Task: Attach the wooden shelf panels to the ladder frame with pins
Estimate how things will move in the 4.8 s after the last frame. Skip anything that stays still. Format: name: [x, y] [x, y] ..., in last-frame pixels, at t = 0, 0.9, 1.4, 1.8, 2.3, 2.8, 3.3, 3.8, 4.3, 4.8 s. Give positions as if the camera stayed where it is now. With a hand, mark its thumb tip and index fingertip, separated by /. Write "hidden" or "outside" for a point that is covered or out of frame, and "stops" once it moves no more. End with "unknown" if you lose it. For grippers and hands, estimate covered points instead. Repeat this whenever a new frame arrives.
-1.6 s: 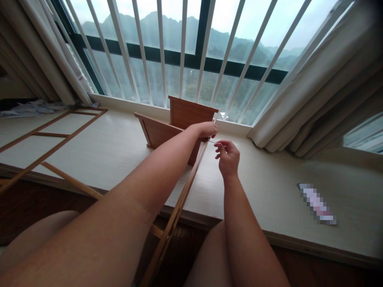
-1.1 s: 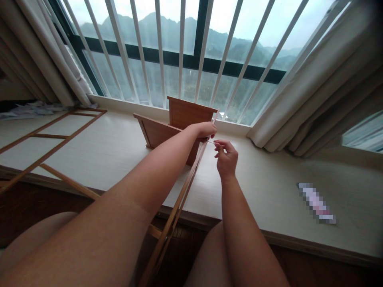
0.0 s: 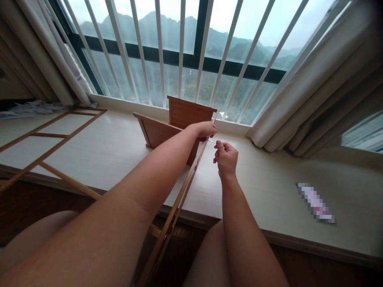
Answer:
small metal hex key: [213, 143] [212, 142] [212, 142] [213, 142] [224, 149] [213, 141] stops
right hand: [218, 140]/[216, 148] [216, 143]/[214, 146] [216, 147]/[214, 143] [222, 145]/[215, 141] [223, 144]/[220, 141] [215, 146]/[215, 144] [218, 145]/[217, 143] [217, 144]/[215, 143] [216, 144]/[213, 147] [218, 142]/[216, 151]

